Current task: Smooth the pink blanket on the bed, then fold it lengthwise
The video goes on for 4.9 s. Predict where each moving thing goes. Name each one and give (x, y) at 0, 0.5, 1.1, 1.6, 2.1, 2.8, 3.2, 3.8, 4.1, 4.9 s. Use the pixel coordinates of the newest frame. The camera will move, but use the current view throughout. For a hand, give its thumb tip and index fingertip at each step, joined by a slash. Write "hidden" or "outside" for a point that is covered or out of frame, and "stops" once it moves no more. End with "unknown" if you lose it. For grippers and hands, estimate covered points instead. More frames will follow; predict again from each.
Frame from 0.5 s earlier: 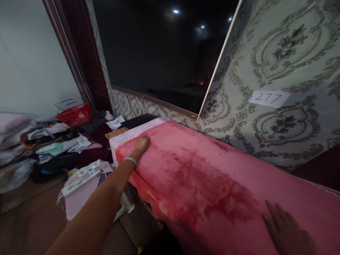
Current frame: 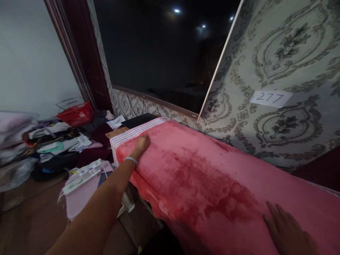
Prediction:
pink fleece blanket: (235, 189) (235, 188) (234, 188) (235, 188) (235, 188) (237, 196) (235, 193) (232, 204) (227, 203) (224, 197)
left hand: (146, 139)/(148, 140) (147, 140)/(149, 141) (147, 140)/(148, 141) (147, 140)/(148, 141) (148, 140)/(149, 140) (150, 138)/(149, 138) (162, 146)/(161, 139) (181, 164)/(180, 153) stops
right hand: (265, 220)/(266, 202) (265, 219)/(267, 201) (264, 220)/(268, 201) (264, 220)/(265, 202) (265, 219)/(267, 201) (268, 215)/(268, 203) (267, 212)/(266, 201) (237, 191)/(242, 181) (190, 186)/(194, 174) outside

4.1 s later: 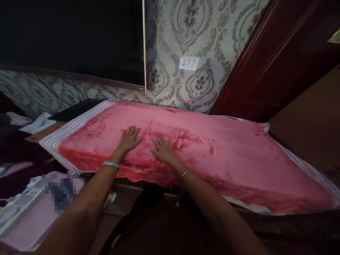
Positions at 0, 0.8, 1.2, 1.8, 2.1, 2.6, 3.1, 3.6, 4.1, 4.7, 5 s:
pink fleece blanket: (178, 147) (175, 144) (171, 142) (170, 141) (171, 142) (175, 144) (180, 146) (182, 145) (182, 146) (180, 143) (179, 143)
left hand: (140, 137)/(138, 129) (140, 136)/(138, 128) (139, 135)/(137, 127) (138, 134)/(137, 127) (137, 133)/(135, 127) (193, 146)/(193, 136) (161, 135)/(158, 128) (116, 131)/(110, 126) (163, 164)/(162, 151) (100, 145)/(96, 138) (86, 141)/(81, 137)
right hand: (151, 148)/(153, 139) (215, 163)/(216, 155) (199, 152)/(201, 142) (235, 155)/(238, 150) (237, 150)/(240, 145) (201, 142)/(201, 136) (201, 143)/(201, 137) (201, 143)/(202, 137) (189, 151)/(187, 144) (188, 157)/(187, 149) (188, 157)/(186, 149)

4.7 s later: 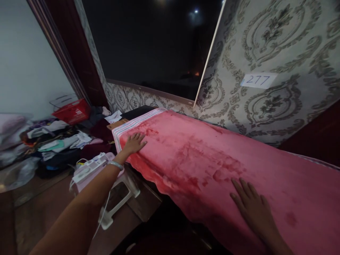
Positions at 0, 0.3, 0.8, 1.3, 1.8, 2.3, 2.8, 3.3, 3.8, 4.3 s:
pink fleece blanket: (226, 171) (224, 171) (221, 168) (221, 167) (225, 171) (221, 171) (216, 168) (215, 163) (220, 161) (226, 158)
left hand: (145, 142)/(144, 136) (137, 136)/(135, 132) (167, 141)/(167, 134) (145, 129)/(140, 124) (177, 140)/(176, 132) (190, 147)/(190, 140) (188, 144)/(190, 138) (188, 142)/(189, 137) (218, 158)/(219, 149) (219, 159)/(220, 150)
right hand: (234, 194)/(232, 181) (233, 194)/(232, 181) (233, 195)/(231, 182) (233, 195)/(231, 183) (232, 191)/(230, 179) (230, 190)/(230, 177) (245, 178)/(246, 167) outside (277, 182)/(279, 171) outside

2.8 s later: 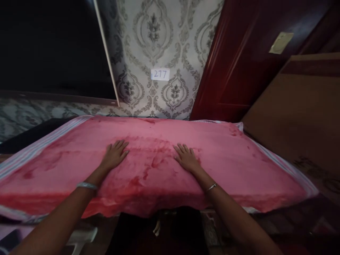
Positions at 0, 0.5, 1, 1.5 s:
pink fleece blanket: (157, 159) (154, 157) (157, 153) (160, 147)
left hand: (126, 151)/(128, 143) (125, 149)/(126, 142) (155, 150)/(155, 142) (156, 151)/(156, 143)
right hand: (175, 156)/(175, 147) (238, 158)/(241, 154) (190, 148)/(190, 140) (254, 153)/(255, 149)

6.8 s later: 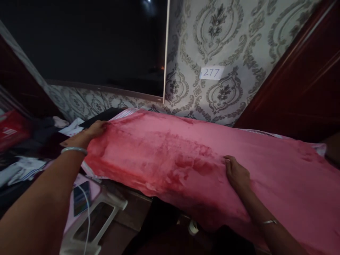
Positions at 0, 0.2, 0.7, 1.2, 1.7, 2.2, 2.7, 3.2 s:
pink fleece blanket: (197, 163) (197, 163) (198, 163) (207, 172) (236, 162) (250, 132) (234, 140) (203, 144)
right hand: (226, 161)/(224, 159) (218, 165)/(220, 165) (225, 163)/(224, 165) (238, 155)/(236, 159) (294, 126)/(294, 131) unknown

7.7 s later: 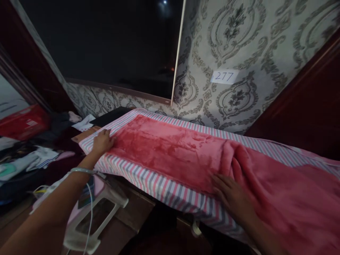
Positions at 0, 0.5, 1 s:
pink fleece blanket: (212, 163) (209, 161) (201, 158)
left hand: (115, 138)/(112, 132) (121, 136)/(120, 131) (124, 127)/(121, 132)
right hand: (213, 187)/(207, 176) (208, 170)/(202, 163) (208, 142)/(209, 138)

